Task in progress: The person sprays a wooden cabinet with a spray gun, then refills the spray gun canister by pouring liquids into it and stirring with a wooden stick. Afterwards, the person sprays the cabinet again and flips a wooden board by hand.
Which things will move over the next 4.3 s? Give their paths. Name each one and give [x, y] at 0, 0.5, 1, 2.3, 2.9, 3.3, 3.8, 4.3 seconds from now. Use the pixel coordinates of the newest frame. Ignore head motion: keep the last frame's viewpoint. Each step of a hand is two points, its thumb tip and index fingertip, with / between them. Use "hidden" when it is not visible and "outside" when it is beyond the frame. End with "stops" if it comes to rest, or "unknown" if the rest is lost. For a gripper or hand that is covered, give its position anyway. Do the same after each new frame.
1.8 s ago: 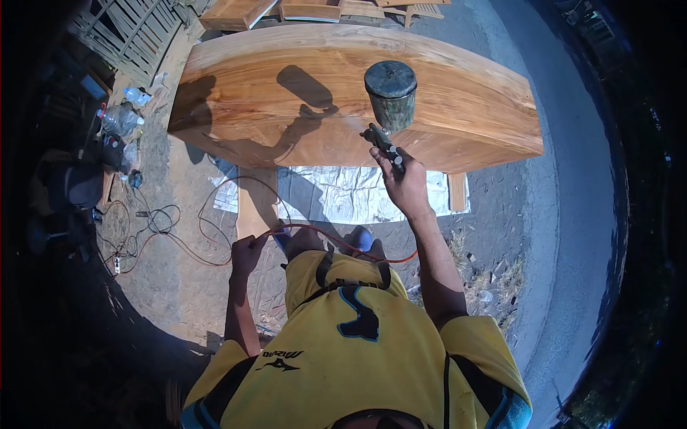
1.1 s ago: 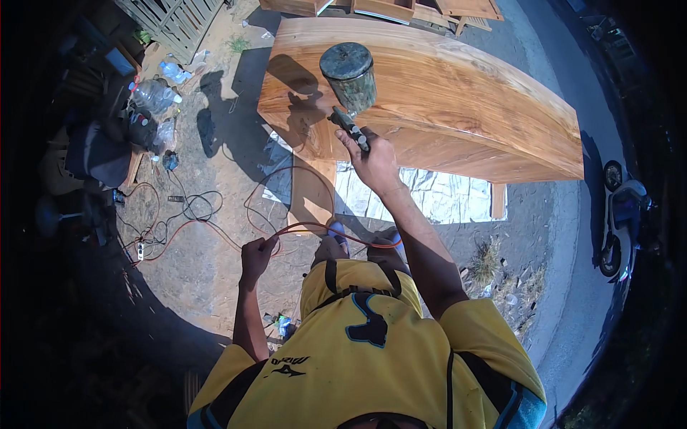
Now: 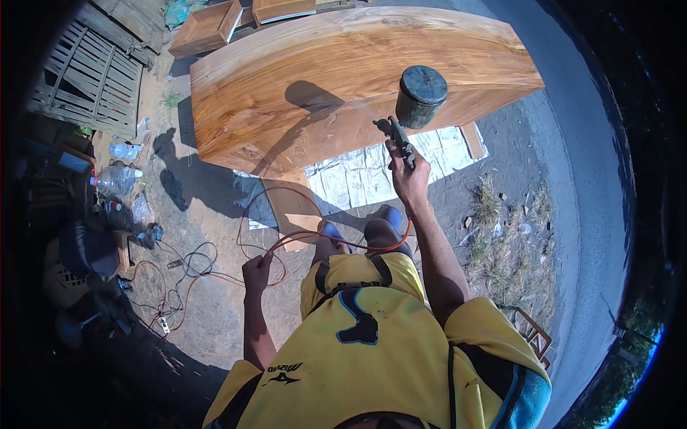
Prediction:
metal spray gun with canister: [410, 116] [502, 118] [543, 103] [590, 101] [576, 42] [553, 6] outside outside
red air hose: [327, 237] [375, 206] [440, 186] [539, 153] [509, 141] [513, 79] [480, 55] [450, 50]
left hand: [270, 253]/[263, 269] [305, 215]/[292, 233] [382, 179]/[366, 193] [479, 154]/[475, 159] [500, 193]/[491, 190] [595, 35]/[601, 25] [541, 43]/[542, 40] [499, 60]/[492, 66]
right hand: [390, 145]/[393, 150] [485, 131]/[480, 141] [534, 110]/[527, 117] [591, 113]/[585, 116] [579, 51]/[569, 52] [560, 15]/[549, 17] outside outside

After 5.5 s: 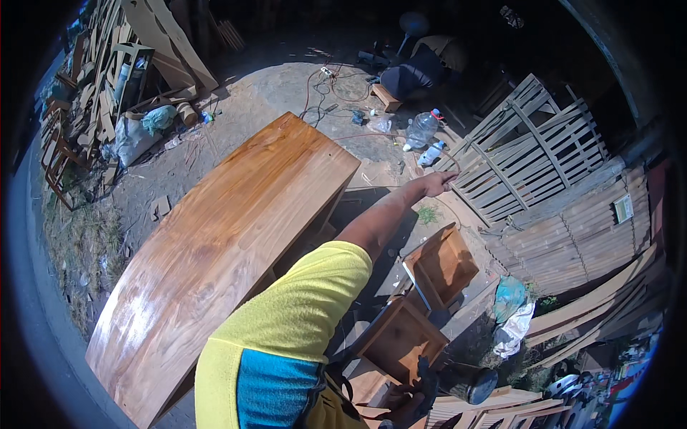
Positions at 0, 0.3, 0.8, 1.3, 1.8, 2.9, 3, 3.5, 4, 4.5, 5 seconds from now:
metal spray gun with canister: [451, 383] [447, 350] [296, 369] outside outside outside outside [196, 407] [246, 349] [307, 271] [374, 192]
red air hose: [451, 161] [402, 286] [310, 421] outside outside hidden hidden outside outside [324, 384] [367, 321]
left hand: [451, 191]/[457, 173] [389, 340]/[400, 338] [256, 395]/[254, 385] outside outside outside outside outside outside [222, 403]/[225, 402] [238, 413]/[241, 412]
right hand: [426, 383]/[424, 369] [417, 369]/[415, 355] [291, 395]/[293, 387] outside outside outside outside [203, 428]/[216, 419] [241, 378]/[265, 376] [291, 301]/[309, 310] [359, 215]/[367, 228]

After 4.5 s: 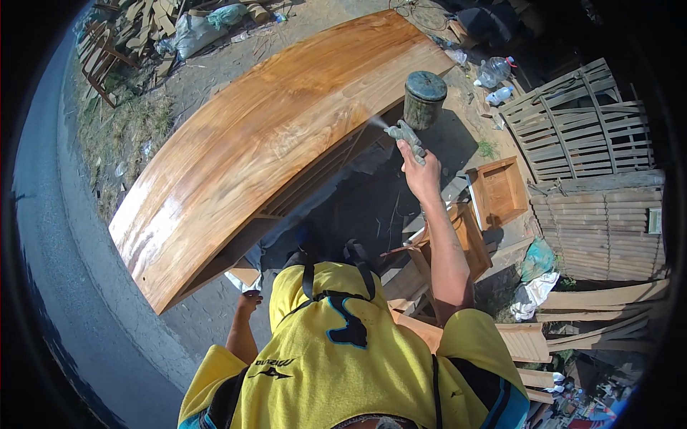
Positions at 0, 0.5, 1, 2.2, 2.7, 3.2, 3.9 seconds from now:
metal spray gun with canister: [419, 116] [469, 80] [492, 66] [299, 187] [189, 265] [144, 303] [301, 199]
red air hose: [408, 246] [448, 195] [468, 167] [375, 293] hidden hidden [348, 314]
left hand: [257, 291]/[260, 291] [275, 302]/[278, 302] [306, 307]/[306, 307] [281, 337]/[285, 336] [301, 346]/[306, 345] [300, 351]/[304, 349] [282, 343]/[286, 341]
right hand: [400, 140]/[407, 161] [457, 94]/[458, 111] [480, 78]/[481, 90] [301, 228]/[321, 226] [208, 296]/[232, 286] [166, 330]/[190, 319] [295, 241]/[315, 241]

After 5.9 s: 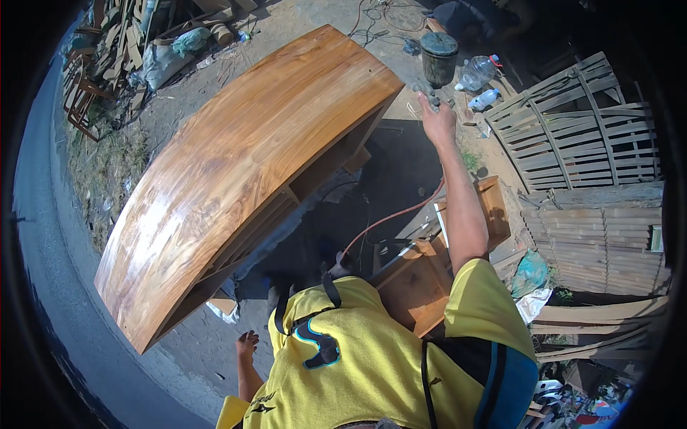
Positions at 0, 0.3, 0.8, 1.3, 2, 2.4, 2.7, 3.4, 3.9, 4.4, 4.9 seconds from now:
metal spray gun with canister: [436, 72] [396, 96] [262, 202] [167, 298] [124, 349] [127, 335] [149, 311] [244, 202] [346, 110] [412, 66] [412, 61]
red air hose: [397, 216] [380, 239] [305, 313] [236, 373] [230, 380] [227, 384] [224, 387] [292, 323] [360, 259] [390, 218] [393, 205]
left hand: [249, 331]/[253, 331] [257, 328]/[260, 328] [251, 336]/[255, 334] [234, 372]/[238, 371] [242, 378]/[247, 377] [241, 381]/[245, 379] [234, 372]/[238, 370] [244, 360]/[249, 359] [260, 341]/[264, 340] [253, 337]/[256, 337] [252, 335]/[256, 335]
right hand: [420, 94]/[428, 103] [383, 129]/[393, 144] [263, 246]/[285, 244] [181, 326]/[199, 322] [142, 369]/[158, 365] [144, 359]/[157, 351] [161, 337]/[181, 333] [240, 242]/[265, 240] [333, 149]/[349, 154] [395, 91]/[403, 102] [394, 85]/[404, 102]

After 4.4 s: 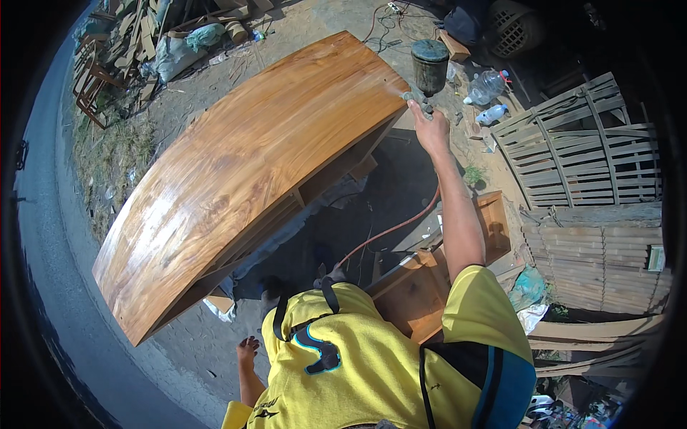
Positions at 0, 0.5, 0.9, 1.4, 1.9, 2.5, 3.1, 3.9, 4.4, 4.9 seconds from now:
metal spray gun with canister: [427, 78] [428, 73] [384, 99] [299, 151] [197, 237] [133, 296] [108, 331] [190, 269] [169, 299] [125, 336]
red air hose: [397, 226] [401, 214] [391, 241] [342, 291] [259, 352] [202, 367] [216, 368] [236, 368] [225, 380] [188, 390]
left hand: [250, 337]/[254, 336] [249, 335]/[253, 335] [249, 329]/[254, 329] [252, 334]/[256, 333] [222, 346]/[227, 345] [232, 368]/[237, 367] [235, 376]/[240, 375] [217, 360]/[222, 358] [218, 361]/[222, 360] [234, 380]/[239, 379]
right hand: [410, 102]/[416, 112] [409, 96]/[417, 113] [368, 131]/[378, 144] [290, 195]/[309, 199] [201, 275]/[220, 274] [148, 324]/[164, 322] [124, 352]/[139, 347] [191, 301]/[213, 297] [179, 331]/[196, 329] [140, 359]/[152, 353]

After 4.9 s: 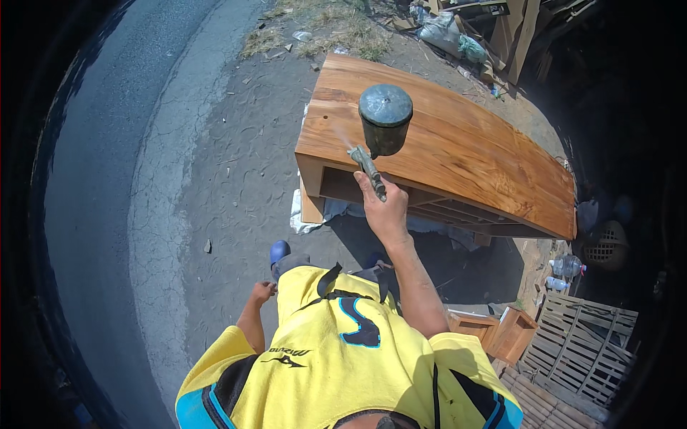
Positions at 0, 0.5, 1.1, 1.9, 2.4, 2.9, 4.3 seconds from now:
metal spray gun with canister: [380, 139] [318, 181] [437, 232] [335, 162] [493, 226] [557, 252] [591, 235]
red air hose: [385, 266] [358, 285] [330, 304] [369, 312] [392, 315] [475, 312] [548, 282]
left hand: [274, 282]/[275, 285] [208, 237]/[209, 241] [210, 233]/[212, 235] [216, 238]/[218, 240] [244, 232]/[245, 235] [290, 248]/[290, 250] [402, 262]/[397, 264]
right hand: [360, 175]/[370, 188] [287, 209]/[301, 218] [398, 230]/[395, 247] [296, 192]/[309, 202] [464, 236]/[454, 247] [539, 252]/[527, 263] [583, 237]/[575, 243]

